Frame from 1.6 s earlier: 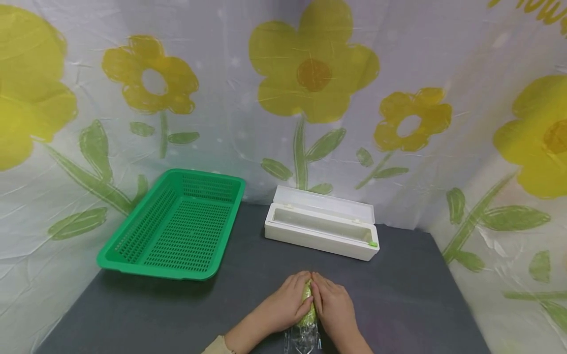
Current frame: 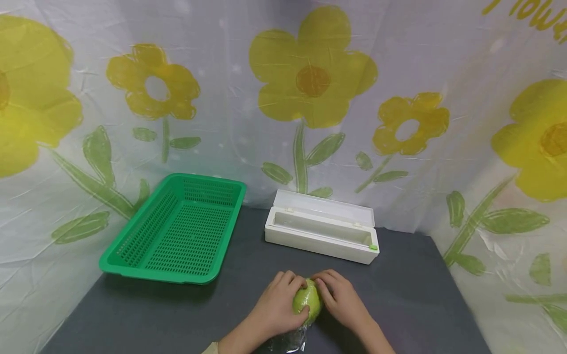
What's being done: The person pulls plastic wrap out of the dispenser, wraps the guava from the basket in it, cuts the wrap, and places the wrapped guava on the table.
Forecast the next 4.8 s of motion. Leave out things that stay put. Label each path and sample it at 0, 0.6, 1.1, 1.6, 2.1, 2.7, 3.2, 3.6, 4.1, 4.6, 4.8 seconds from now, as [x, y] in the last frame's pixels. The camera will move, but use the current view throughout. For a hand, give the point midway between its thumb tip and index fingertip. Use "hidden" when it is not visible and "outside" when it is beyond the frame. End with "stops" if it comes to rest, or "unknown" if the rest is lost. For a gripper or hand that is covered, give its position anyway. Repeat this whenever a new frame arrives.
green guava in clear plastic wrap: [306, 302] [302, 301] [296, 300] [293, 299] stops
left hand: [302, 298] [287, 289] [286, 281] [281, 275] [285, 285] [293, 281] stops
right hand: [308, 279] [314, 296] [303, 299] [300, 286] [293, 289] [290, 284] [289, 281] stops

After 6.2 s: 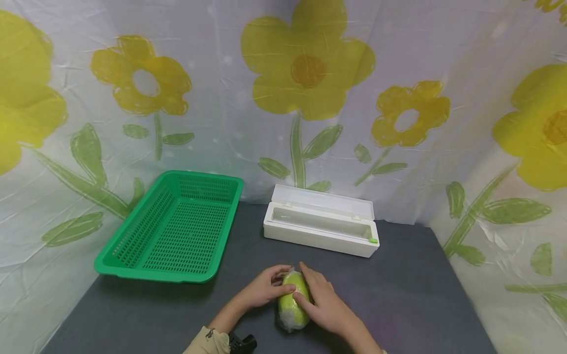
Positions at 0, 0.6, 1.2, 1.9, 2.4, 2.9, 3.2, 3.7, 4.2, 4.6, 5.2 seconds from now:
left hand: [289, 274] [293, 270] [293, 272] [293, 298] [297, 299] [297, 296] [293, 293] [304, 303] [305, 302] [305, 299] [297, 292]
right hand: [290, 276] [292, 278] [287, 286] [288, 283] [288, 284] [295, 266] [292, 261] [292, 264] [298, 268] [296, 270] [294, 286]

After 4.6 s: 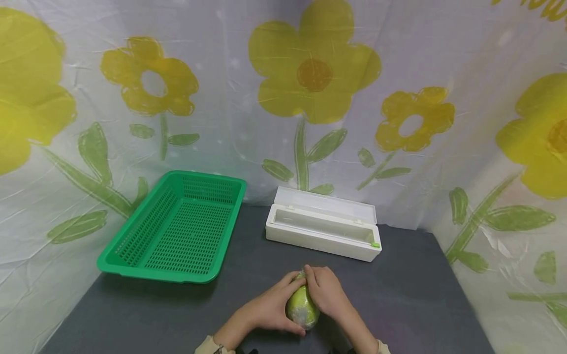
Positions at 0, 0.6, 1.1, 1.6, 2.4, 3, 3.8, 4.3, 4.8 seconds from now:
left hand: [306, 302] [298, 295] [300, 294] [299, 293] [297, 282] [299, 286] [293, 283] [289, 289] [290, 290]
right hand: [298, 273] [295, 288] [290, 288] [290, 283] [296, 277] [296, 279] [298, 284] [297, 288] [298, 291]

